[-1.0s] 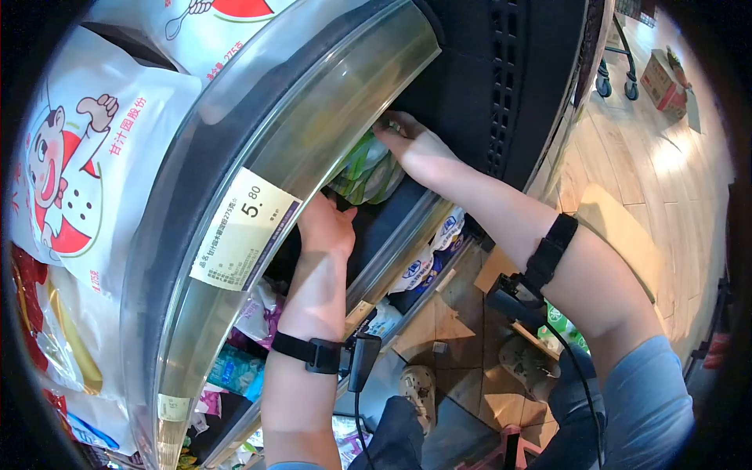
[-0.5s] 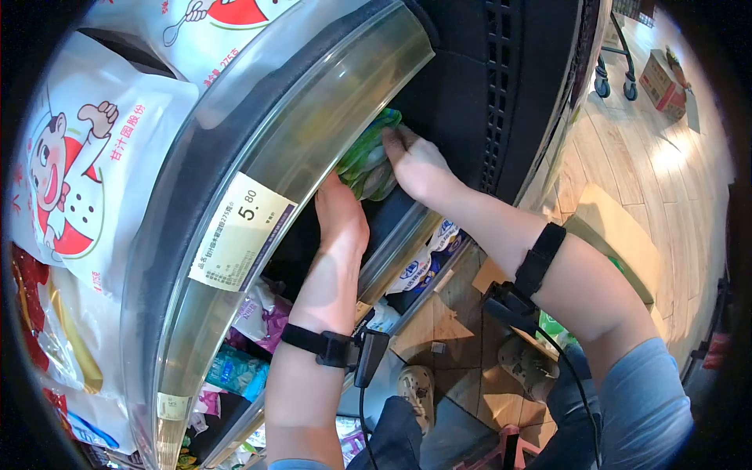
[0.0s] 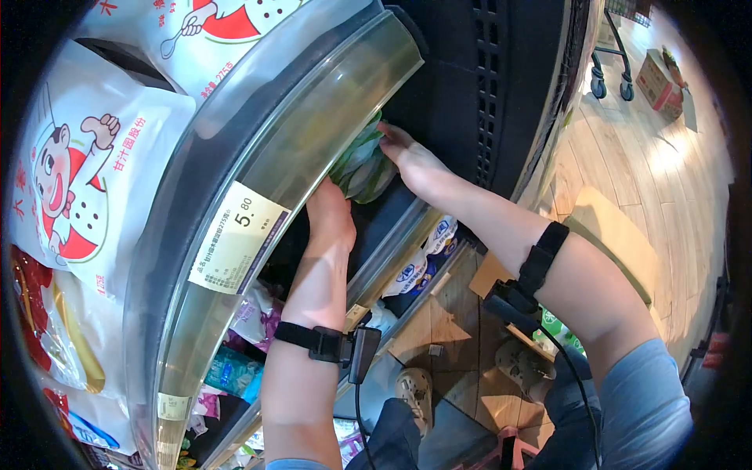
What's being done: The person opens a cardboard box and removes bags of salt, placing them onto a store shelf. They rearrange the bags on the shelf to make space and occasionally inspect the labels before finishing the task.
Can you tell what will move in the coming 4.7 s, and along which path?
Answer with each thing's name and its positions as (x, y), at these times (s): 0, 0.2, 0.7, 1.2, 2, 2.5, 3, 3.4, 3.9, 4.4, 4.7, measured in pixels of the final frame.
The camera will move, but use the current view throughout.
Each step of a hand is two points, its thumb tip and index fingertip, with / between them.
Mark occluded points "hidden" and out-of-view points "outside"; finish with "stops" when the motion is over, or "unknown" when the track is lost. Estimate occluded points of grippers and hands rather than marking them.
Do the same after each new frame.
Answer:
green and white salt bag: hidden hidden hidden hidden (632, 352) (595, 332) (601, 315) (579, 360) (486, 362) (482, 331) (478, 349)
green and white salt bag: hidden hidden hidden hidden hidden hidden hidden hidden (597, 310) (606, 314) (617, 366)
left hand: (321, 162)/(330, 151) (325, 170)/(329, 158) (350, 181)/(333, 163) (325, 167)/(332, 162) (303, 192)/(298, 191) (528, 342)/(528, 329) (542, 361)/(540, 337) (569, 397)/(566, 360) (486, 371)/(486, 364) (495, 366)/(490, 348) (466, 373)/(473, 348)
right hand: (380, 138)/(377, 130) (383, 149)/(381, 135) (375, 160)/(388, 150) (357, 153)/(367, 135) (617, 223)/(598, 229) (611, 326)/(615, 306) (615, 324)/(611, 310) (614, 347)/(585, 320) (599, 305)/(609, 277) (617, 330)/(618, 313) (636, 369)/(628, 310)

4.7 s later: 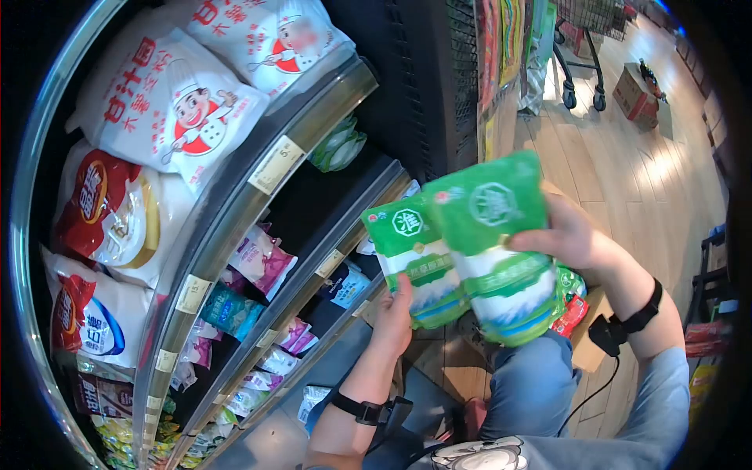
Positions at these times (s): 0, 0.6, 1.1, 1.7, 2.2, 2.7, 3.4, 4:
green and white salt bag: (498, 248) (366, 266) (376, 287) (310, 235) (312, 214) (307, 198) (305, 182) (337, 171)
left hand: (405, 278)/(416, 270) (364, 288)/(370, 269) (386, 300)/(392, 283) (281, 231)/(298, 223) (291, 205)/(286, 203) (317, 224)/(298, 203) (303, 204)/(281, 188) (463, 298)/(462, 286)
right hand: (512, 247)/(500, 212) (376, 229)/(386, 201) (408, 298)/(411, 264) (320, 232)/(322, 202) (334, 211)/(321, 198) (324, 235)/(325, 214) (399, 214)/(391, 202) (550, 287)/(551, 269)

